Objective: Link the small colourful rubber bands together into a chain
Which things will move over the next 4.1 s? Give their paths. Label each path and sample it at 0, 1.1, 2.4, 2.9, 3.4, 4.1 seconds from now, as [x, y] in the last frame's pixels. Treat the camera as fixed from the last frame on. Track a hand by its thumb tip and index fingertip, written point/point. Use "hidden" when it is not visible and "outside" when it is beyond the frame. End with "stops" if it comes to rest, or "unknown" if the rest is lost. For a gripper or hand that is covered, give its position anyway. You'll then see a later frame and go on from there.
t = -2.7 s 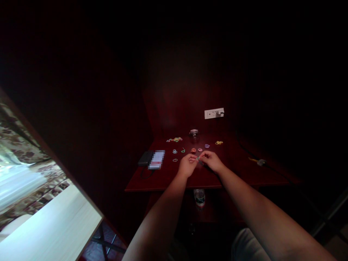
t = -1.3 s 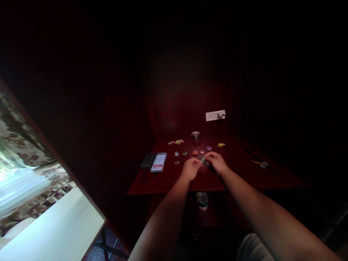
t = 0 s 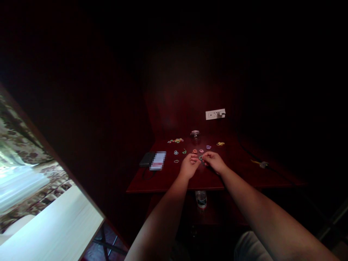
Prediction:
small mint-green rubber band: [200, 158] [199, 159] [185, 147] hidden hidden hidden
left hand: [200, 161]/[198, 157] [199, 161]/[199, 160] [184, 147]/[183, 147] [178, 142]/[178, 142] stops
right hand: [202, 157]/[203, 159] [200, 159]/[201, 160] [189, 156]/[193, 156] [193, 162]/[197, 162] stops

